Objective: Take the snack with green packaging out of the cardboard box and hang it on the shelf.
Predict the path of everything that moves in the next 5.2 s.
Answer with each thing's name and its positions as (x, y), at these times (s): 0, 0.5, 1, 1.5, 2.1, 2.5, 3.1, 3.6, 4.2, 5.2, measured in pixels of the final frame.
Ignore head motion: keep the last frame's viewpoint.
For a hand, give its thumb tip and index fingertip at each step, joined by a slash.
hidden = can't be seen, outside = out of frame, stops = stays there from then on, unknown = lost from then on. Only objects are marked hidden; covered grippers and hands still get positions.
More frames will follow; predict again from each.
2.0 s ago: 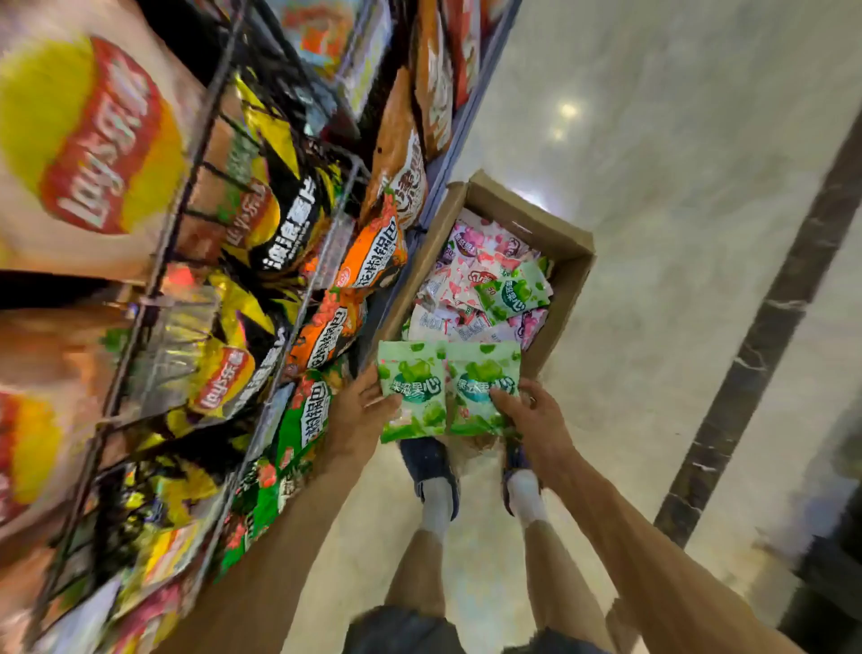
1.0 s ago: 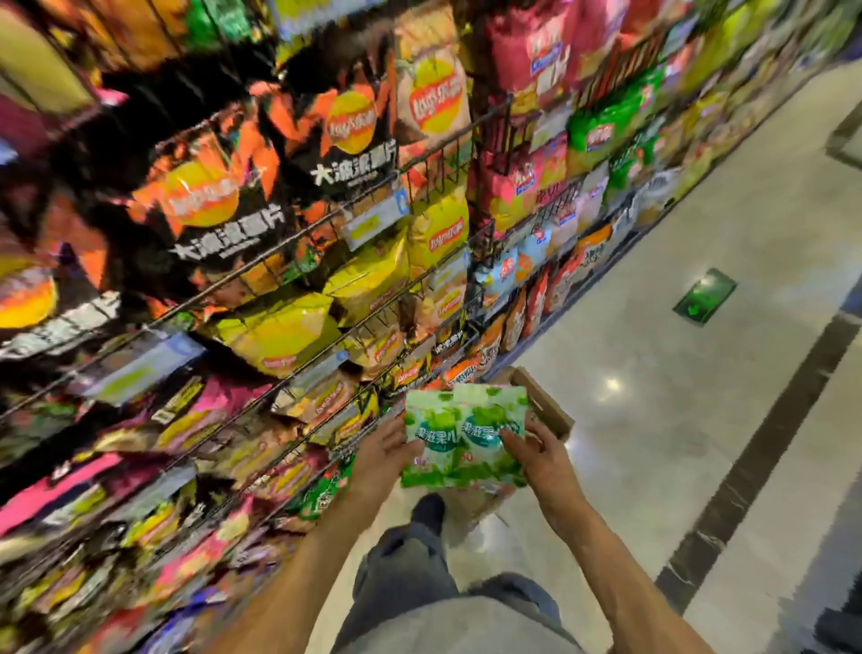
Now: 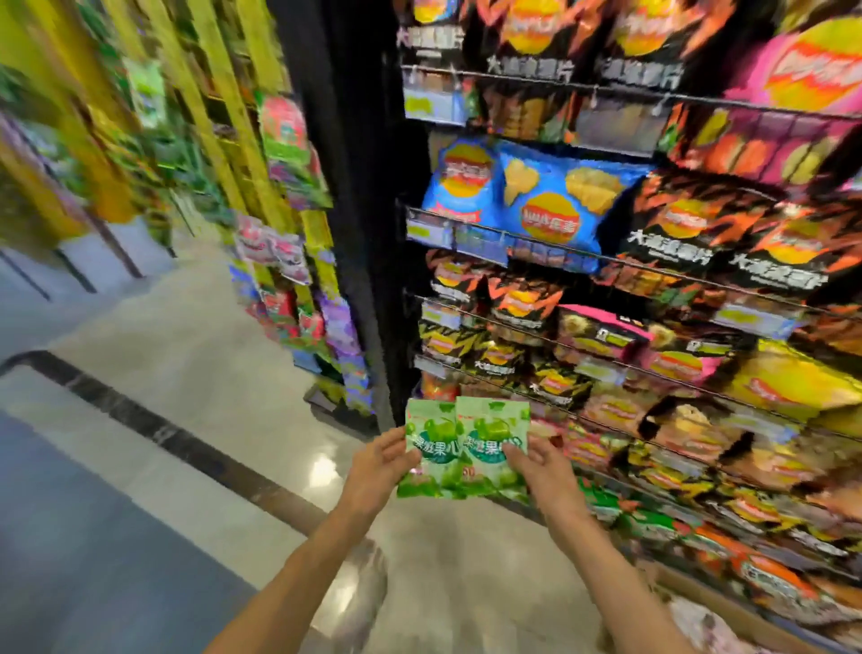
green apple gummy packet: (431, 448) (194, 409) (110, 317) (122, 242) (119, 167) (133, 82) (129, 66) (126, 64) (108, 87) (108, 87)
green apple gummy packet: (492, 444) (249, 389) (162, 298) (152, 231) (133, 171) (135, 131) (147, 135) (125, 117) (92, 48) (113, 26)
left hand: (420, 459)/(415, 435) (170, 424)/(165, 401) (84, 319)/(86, 306) (95, 241)/(101, 229) (91, 163)/(94, 149) (93, 74)/(113, 68) (108, 65)/(94, 49) (94, 70)/(94, 47) (72, 51)/(55, 1) (91, 38)/outside
right hand: (500, 437)/(510, 438) (245, 389)/(260, 388) (162, 291)/(172, 291) (142, 217)/(167, 222) (108, 154)/(158, 158) (112, 117)/(150, 119) (129, 121)/(161, 124) (112, 107)/(130, 107) (82, 46)/(99, 39) (116, 31)/(131, 5)

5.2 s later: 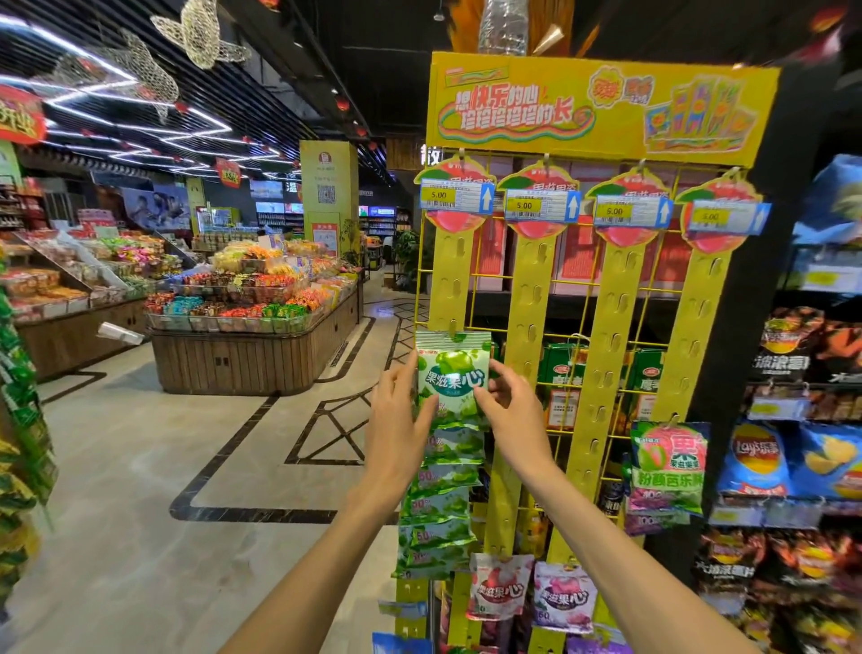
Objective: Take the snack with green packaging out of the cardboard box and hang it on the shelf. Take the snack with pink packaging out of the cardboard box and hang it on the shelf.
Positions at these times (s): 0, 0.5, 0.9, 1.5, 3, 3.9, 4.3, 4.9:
left hand: (434, 396)/(414, 348) (448, 504)/(438, 447) (583, 644)/(553, 586) outside outside outside outside outside
right hand: (478, 386)/(488, 357) (491, 499)/(514, 436) outside/(637, 582) outside outside outside outside outside

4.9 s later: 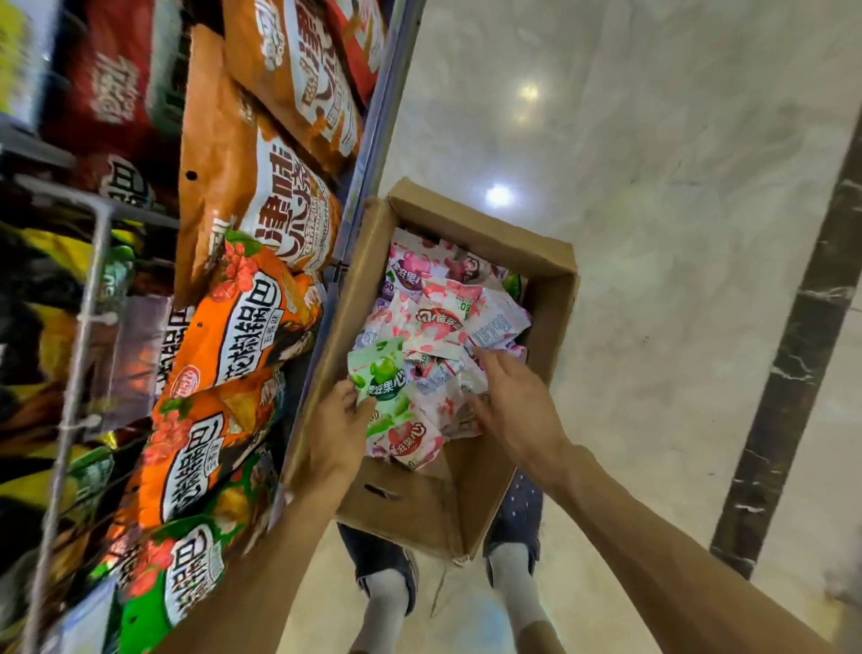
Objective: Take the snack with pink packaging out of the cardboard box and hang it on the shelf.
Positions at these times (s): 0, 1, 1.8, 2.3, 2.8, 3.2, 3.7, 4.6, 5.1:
green apple gummy packet: (381, 383) (371, 405) (374, 446) outside hidden hidden hidden hidden hidden
pink peach gummy packet: (438, 317) (446, 347) (464, 433) hidden hidden hidden hidden hidden hidden
left hand: (373, 396)/(371, 387) (366, 416)/(364, 404) (363, 471)/(359, 460) outside unknown
right hand: (468, 395)/(475, 345) (484, 334)/(473, 314) (485, 445)/(473, 433) unknown

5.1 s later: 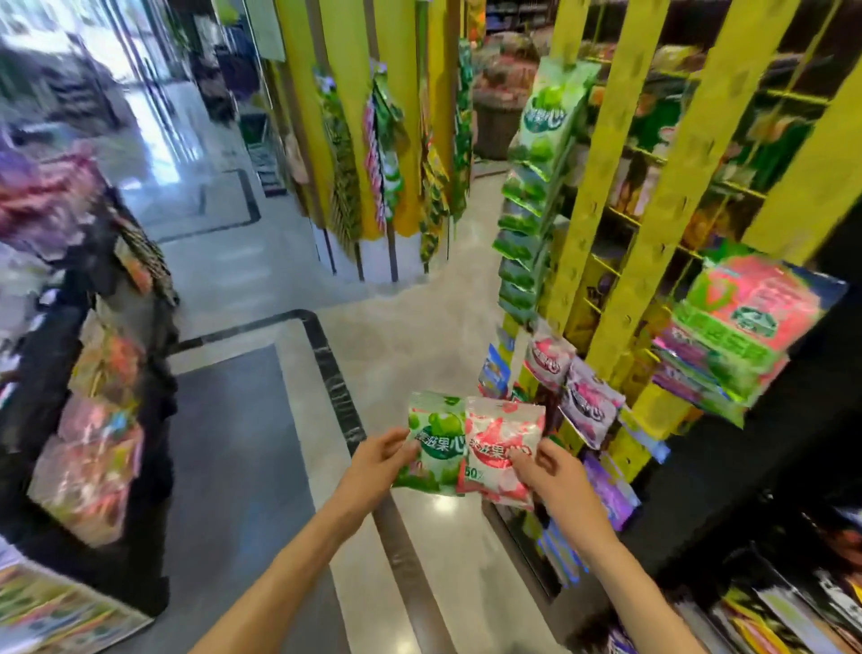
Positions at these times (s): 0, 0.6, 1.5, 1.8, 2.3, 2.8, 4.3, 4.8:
green apple gummy packet: (435, 442) (465, 301) (554, 84) (569, 33) (568, 76) stops
pink peach gummy packet: (501, 450) (513, 313) (537, 254) (543, 268) (541, 265) (540, 311) (537, 331) (540, 328)
left hand: (418, 443)/(425, 439) (447, 296)/(456, 292) (511, 83)/(529, 77) (535, 29)/(541, 30) (529, 61)/(538, 43) (485, 172)/(488, 158) (524, 331)/(530, 323) (495, 343)/(513, 323)
right hand: (511, 453)/(508, 447) (523, 319)/(525, 310) (551, 266)/(558, 257) (550, 279)/(566, 270) (550, 280)/(558, 266) (547, 322)/(561, 316) (551, 343)/(547, 351) (522, 374)/(548, 376)

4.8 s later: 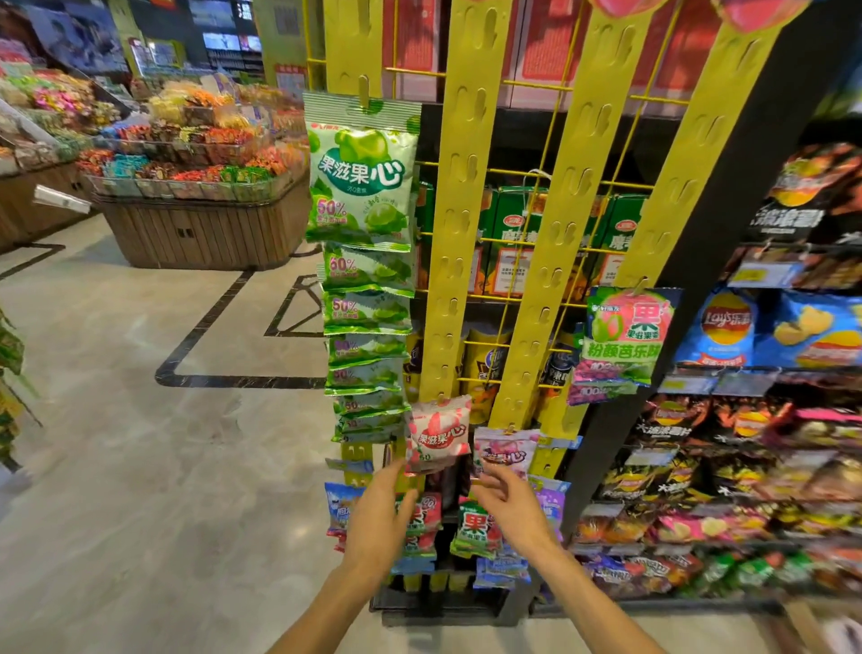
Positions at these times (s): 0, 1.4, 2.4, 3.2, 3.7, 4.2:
green apple gummy packet: hidden hidden hidden hidden (818, 627) outside
left hand: (414, 487)/(404, 451) outside outside outside (813, 629)/(811, 634) outside
right hand: (471, 490)/(479, 467) outside outside outside outside outside

